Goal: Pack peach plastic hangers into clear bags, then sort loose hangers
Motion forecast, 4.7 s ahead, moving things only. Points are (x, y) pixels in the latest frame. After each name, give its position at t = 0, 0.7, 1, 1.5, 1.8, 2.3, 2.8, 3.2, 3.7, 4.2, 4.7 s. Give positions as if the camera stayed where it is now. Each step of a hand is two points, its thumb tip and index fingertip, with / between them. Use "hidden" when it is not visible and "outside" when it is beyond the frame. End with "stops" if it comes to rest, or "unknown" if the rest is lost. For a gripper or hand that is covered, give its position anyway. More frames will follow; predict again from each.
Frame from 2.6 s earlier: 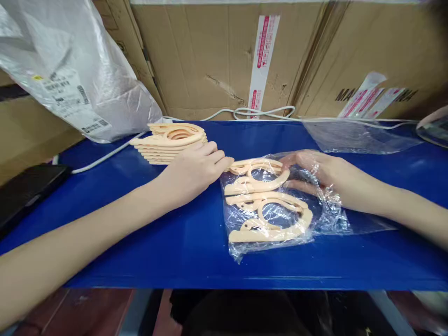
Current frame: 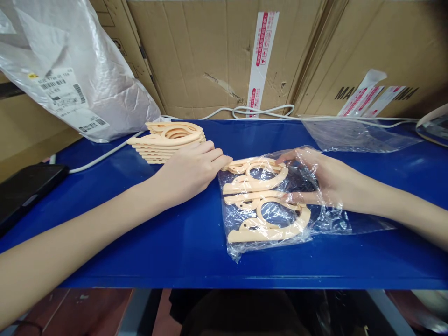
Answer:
clear plastic bag: (290, 202) (289, 201) (286, 196) (280, 191) stops
peach folding hanger: (256, 175) (256, 175) (254, 171) (253, 167) stops
peach folding hanger: (267, 218) (268, 217) (263, 211) (256, 204) stops
peach folding hanger: (173, 131) (173, 131) (173, 131) (173, 131) (173, 131) (182, 133) (183, 133) (189, 134) (255, 200) (260, 194) (268, 178)
left hand: (220, 165)/(227, 161) (248, 243)/(228, 231) (229, 225)/(216, 225) (216, 143)/(209, 132) (200, 141)/(193, 100) (198, 146)/(193, 121) (200, 141)/(189, 122) (211, 158)/(203, 120) (276, 230)/(265, 174) (264, 213)/(265, 162) (255, 208)/(252, 151)
right hand: (283, 200)/(276, 166) (295, 201)/(274, 164) (297, 203)/(274, 165) (294, 202)/(272, 162) (296, 201)/(276, 163) (294, 185)/(282, 166) (296, 184)/(282, 168) (307, 171)/(296, 173) (300, 231)/(262, 192) (299, 210)/(278, 202) (307, 176)/(303, 177)

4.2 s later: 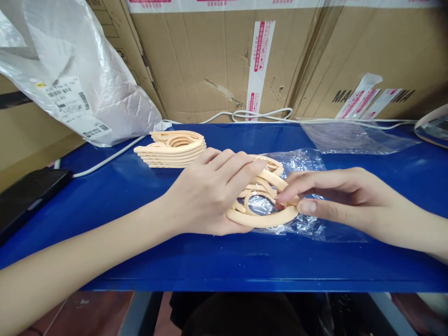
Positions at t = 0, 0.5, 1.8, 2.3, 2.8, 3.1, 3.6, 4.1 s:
clear plastic bag: (287, 194) (287, 194) (287, 194) (279, 195) (281, 192) stops
peach folding hanger: (258, 198) (266, 182) (292, 173) (301, 179) (309, 183) (312, 185) (301, 188) (288, 198)
left hand: (262, 216)/(263, 166) (254, 211)/(250, 156) (260, 237)/(270, 149) (241, 227)/(248, 170) (243, 224)/(247, 170) (245, 222)/(248, 169) unknown
right hand: (295, 213)/(275, 206) (303, 180)/(299, 180) (300, 201)/(312, 118) unknown

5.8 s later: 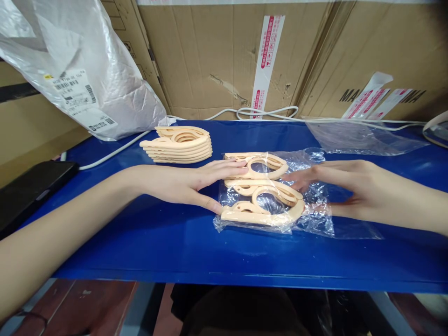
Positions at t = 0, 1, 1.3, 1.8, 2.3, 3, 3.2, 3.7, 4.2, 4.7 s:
right hand: (309, 206)/(287, 188) (307, 209)/(285, 191) (306, 208)/(284, 187) (307, 216)/(282, 186) (301, 225)/(275, 187) (299, 220)/(280, 192) (297, 219)/(277, 190) (302, 218)/(286, 196) (299, 215)/(278, 189) (299, 217)/(280, 201)

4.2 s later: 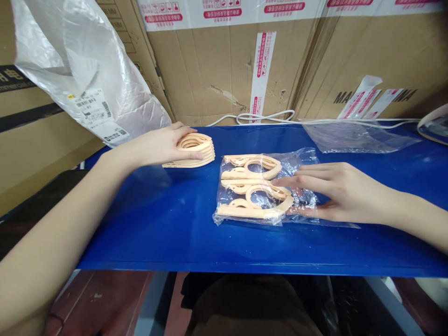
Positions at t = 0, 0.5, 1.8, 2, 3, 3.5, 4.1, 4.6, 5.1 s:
peach folding hanger: (192, 141) (193, 141) (193, 141) (194, 141) (194, 125) (242, 161) (256, 190) (261, 176) (259, 169)
left hand: (204, 153)/(199, 136) (205, 155)/(199, 133) (206, 147)/(200, 135) (207, 147)/(203, 133) (211, 135)/(201, 114) (260, 185)/(247, 143) (266, 205)/(268, 168) (253, 192)/(265, 161) (242, 181)/(245, 175)
right hand: (293, 209)/(275, 187) (293, 210)/(276, 197) (294, 214)/(274, 185) (291, 212)/(271, 179) (298, 202)/(273, 180) (307, 204)/(284, 190) (297, 216)/(267, 191) (310, 199)/(276, 173) (310, 180)/(277, 163)

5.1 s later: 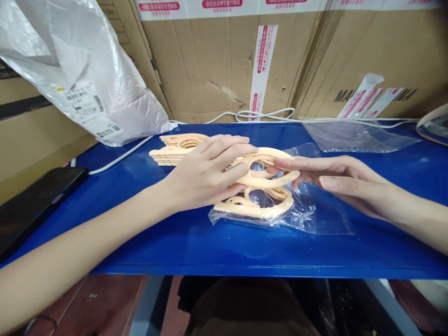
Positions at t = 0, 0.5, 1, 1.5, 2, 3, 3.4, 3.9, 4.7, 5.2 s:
peach folding hanger: (260, 168) (261, 166) (260, 173) (266, 177) (268, 179) (271, 186) (280, 186) (328, 144) (313, 165) (287, 171)
left hand: (241, 181)/(244, 174) (243, 182)/(239, 176) (248, 197)/(262, 152) (247, 195)/(264, 157) (252, 199)/(265, 156) (258, 211)/(270, 164) (274, 214)/(274, 159) (249, 204)/(253, 155) (249, 204)/(254, 164) (244, 179)/(243, 155)
right hand: (314, 181)/(279, 162) (319, 178)/(283, 158) (319, 185)/(283, 170) (318, 206)/(282, 177) (304, 193)/(281, 163) (290, 214)/(274, 165) (282, 210)/(271, 159) (330, 165)/(321, 111) (317, 179)/(301, 146) (296, 191)/(284, 154)

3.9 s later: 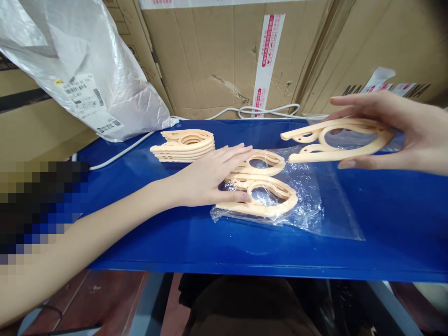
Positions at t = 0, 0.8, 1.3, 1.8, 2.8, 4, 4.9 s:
clear plastic bag: (281, 189) (283, 189) (282, 188) (279, 191) (290, 201) (293, 206) (291, 206)
peach folding hanger: (255, 163) (255, 163) (255, 163) (255, 163) (251, 177) (253, 181) (251, 182)
peach folding hanger: (258, 198) (258, 198) (258, 198) (255, 203) (268, 217) (272, 224) (271, 224)
peach folding hanger: (337, 140) (320, 163) (292, 169) (277, 172) (274, 178) (272, 183) (268, 183)
left hand: (252, 202)/(257, 151) (252, 202)/(257, 160) (247, 176)/(246, 151) (217, 161)/(240, 157) (221, 165)/(245, 163) (224, 166)/(247, 165) (223, 168)/(248, 166)
right hand: (339, 162)/(331, 105) (324, 176)/(307, 143) (302, 189)/(289, 150) (291, 194)/(278, 155) (295, 198)/(277, 158) (301, 200)/(275, 160) (298, 197)/(274, 161)

